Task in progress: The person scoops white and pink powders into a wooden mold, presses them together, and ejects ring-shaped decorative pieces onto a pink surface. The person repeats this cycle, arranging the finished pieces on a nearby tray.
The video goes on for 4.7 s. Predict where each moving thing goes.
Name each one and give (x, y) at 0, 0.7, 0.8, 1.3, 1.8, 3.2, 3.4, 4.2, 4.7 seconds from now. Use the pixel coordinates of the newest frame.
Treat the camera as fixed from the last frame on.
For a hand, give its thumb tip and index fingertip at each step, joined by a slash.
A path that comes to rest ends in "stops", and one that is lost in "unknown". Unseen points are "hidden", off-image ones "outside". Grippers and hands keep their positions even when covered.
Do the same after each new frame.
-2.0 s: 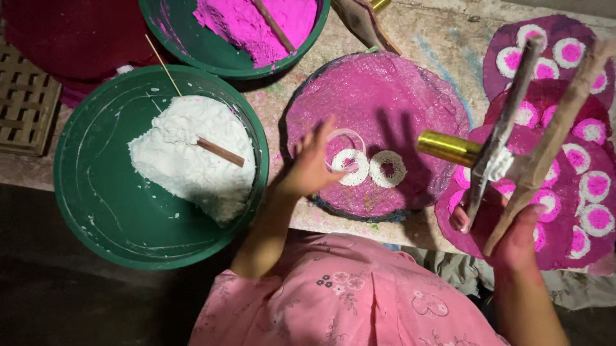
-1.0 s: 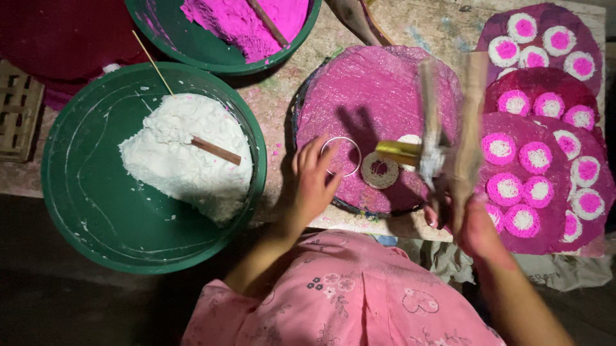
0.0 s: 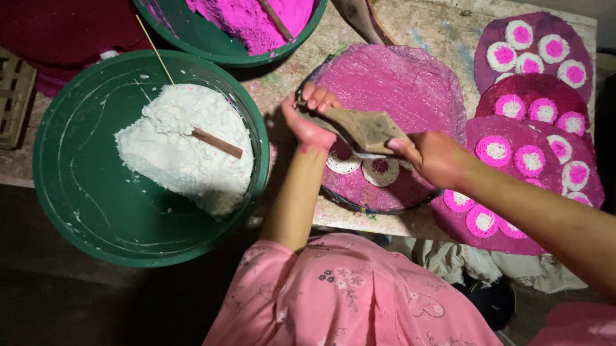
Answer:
wooden dough press with brass nozzle: (366, 132) (370, 128) (375, 120) (459, 122) (498, 151) (371, 136) (249, 207) (122, 182) (149, 147)
thin white guide ring: (343, 158) (343, 158) (343, 158) (347, 155) (349, 155) hidden (335, 108) stops
left hand: (290, 91)/(304, 99) (295, 88)/(310, 96) (294, 79)/(317, 83) (353, 180)/(346, 123) (355, 178)/(356, 126) (338, 174)/(343, 139) (283, 232)/(319, 214) (91, 185)/(128, 165) (178, 184)/(189, 185)
right hand: (391, 143)/(407, 160) (396, 137)/(409, 146) (403, 130)/(415, 138) (494, 158)/(462, 166) (523, 194)/(477, 186) (437, 192)/(412, 158) (335, 237)/(358, 178) (273, 192)/(267, 158) (177, 170)/(152, 103)

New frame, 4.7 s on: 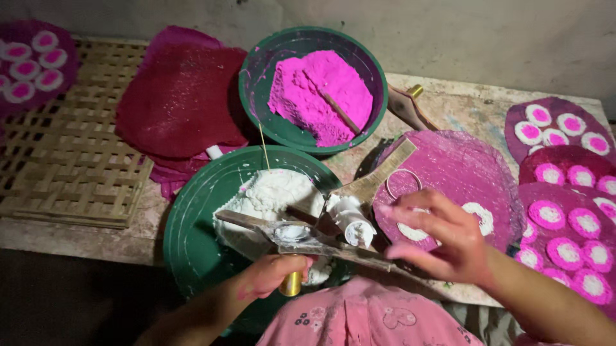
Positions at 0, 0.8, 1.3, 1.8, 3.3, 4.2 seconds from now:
wooden dough press with brass nozzle: (313, 234) (241, 206) (316, 246) (295, 237) (288, 218) (220, 189)
white dough ring: (414, 225) (414, 225) (409, 215) (415, 227) (299, 213) hidden
left hand: (307, 262)/(312, 262) (255, 210)/(258, 208) (323, 249)/(305, 216) (310, 238)/(289, 207) (303, 226)/(285, 193) (239, 196)/(206, 178)
right hand: (386, 255)/(383, 209) (340, 215)/(324, 192) (383, 210)/(379, 198) (426, 239)/(430, 219) (309, 237)/(289, 216) (304, 226)/(300, 214)

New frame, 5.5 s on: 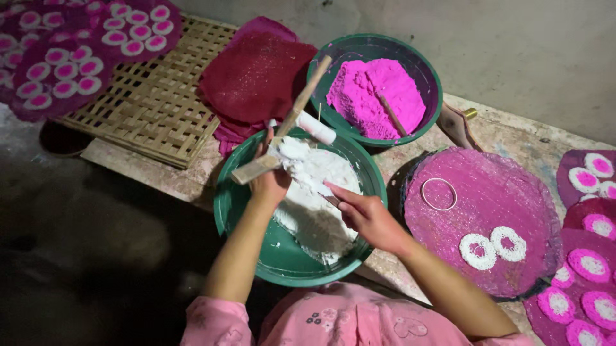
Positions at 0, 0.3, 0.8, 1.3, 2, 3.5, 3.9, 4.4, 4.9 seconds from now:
wooden dough press with brass nozzle: (284, 152) (296, 145) (313, 173) (294, 173) (278, 163) (476, 237) (553, 235) outside outside
thin white guide ring: (439, 194) (439, 194) (439, 194) (439, 194) (439, 194) (439, 194) (439, 194) (444, 199) (450, 233)
flat wooden spatula: (325, 195) (324, 166) (331, 179) (326, 175) (285, 143) hidden hidden (315, 244) (315, 244)
left hand: (295, 160)/(277, 129) (306, 155)/(291, 127) (327, 183)/(324, 154) (304, 185)/(298, 156) (287, 168)/(272, 145) (461, 247)/(450, 225) (522, 243)/(518, 224) (441, 192)/(433, 176) (441, 225)/(435, 217)
right hand: (345, 203)/(333, 182) (344, 187)/(335, 164) (351, 188)/(353, 183) (364, 166)/(358, 158) (334, 173)/(314, 144) (539, 256)/(549, 248) (615, 271)/outside outside/(595, 267) outside/(606, 271)

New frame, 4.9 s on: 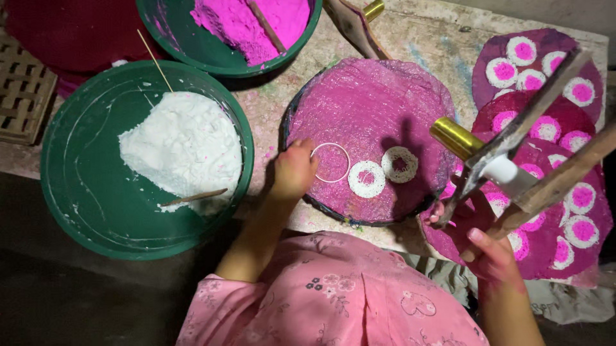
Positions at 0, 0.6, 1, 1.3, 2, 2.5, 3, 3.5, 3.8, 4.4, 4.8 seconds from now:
wooden dough press with brass nozzle: (501, 170) (363, 176) (333, 138) (329, 145) (320, 139) (384, 117) (461, 137) (508, 180) (483, 183) (478, 194) (484, 187)
thin white guide ring: (329, 162) (324, 161) (319, 160) (319, 160) (319, 160) (319, 160) (325, 151) (328, 135) (328, 135) (328, 135) (332, 150)
left hand: (316, 157)/(309, 148) (274, 118)/(310, 91) (253, 101)/(264, 96) (258, 104)/(267, 103) (249, 94)/(257, 95) (301, 94)/(319, 83) (332, 178)/(323, 121) (298, 147)/(291, 127) (317, 184)/(297, 161) (321, 176)/(303, 149) (335, 178)/(336, 172)
right hand: (470, 235)/(460, 185) (406, 185)/(386, 208) (361, 147)/(372, 176) (352, 156)/(376, 189) (345, 153)/(362, 174) (419, 129)/(419, 138) (498, 177)/(444, 160) (511, 209)/(464, 221) (468, 219)/(441, 230) (493, 219)/(432, 234) (512, 222)/(436, 210)

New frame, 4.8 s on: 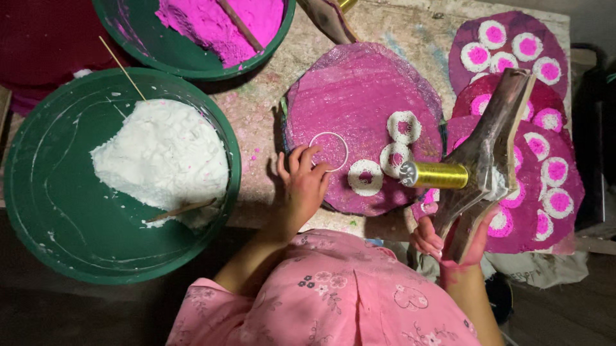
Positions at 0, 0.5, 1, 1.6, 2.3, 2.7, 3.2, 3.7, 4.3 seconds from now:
wooden dough press with brass nozzle: (476, 175) (453, 169) (454, 164) (374, 166) (341, 141) (352, 128) (341, 143) (463, 136) (412, 160)
thin white guide ring: (328, 152) (333, 157) (333, 157) (333, 157) (333, 157) (333, 157) (333, 157) (335, 152) (311, 101)
left hand: (329, 177)/(330, 171) (305, 156)/(269, 137) (307, 170)/(309, 144) (288, 113)/(320, 96) (260, 94)/(278, 105) (280, 83)/(290, 94) (277, 96)/(284, 107) (339, 174)/(330, 121) (370, 177)/(381, 122)
right hand: (505, 206)/(432, 201) (488, 201)/(417, 199) (487, 199)/(414, 199) (415, 183)/(392, 207) (363, 152)/(378, 169) (371, 141)/(389, 144) (364, 152)/(373, 159) (494, 167)/(455, 176) (423, 206)/(418, 197)

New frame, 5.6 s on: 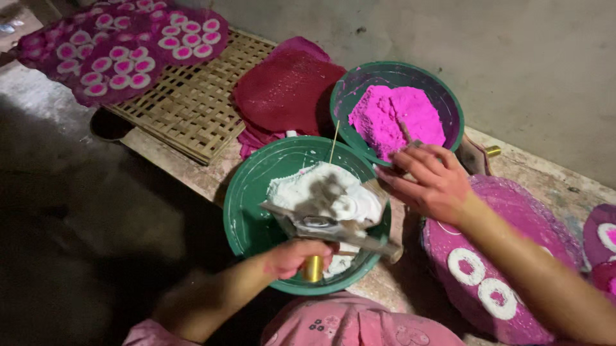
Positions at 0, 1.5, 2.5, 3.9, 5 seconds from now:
wooden dough press with brass nozzle: (327, 223) (291, 198) (299, 206) (297, 211) (269, 198)
flat wooden spatula: (345, 253) hidden hidden hidden (312, 244)
left hand: (326, 251)/(337, 250) (302, 205)/(290, 183) (314, 215)/(294, 186) (311, 207)/(295, 180) (284, 203)/(265, 180)
right hand: (394, 193)/(381, 170) (314, 208)/(312, 208) (318, 219)/(312, 211) (332, 231)/(334, 212) (319, 251)/(318, 247)

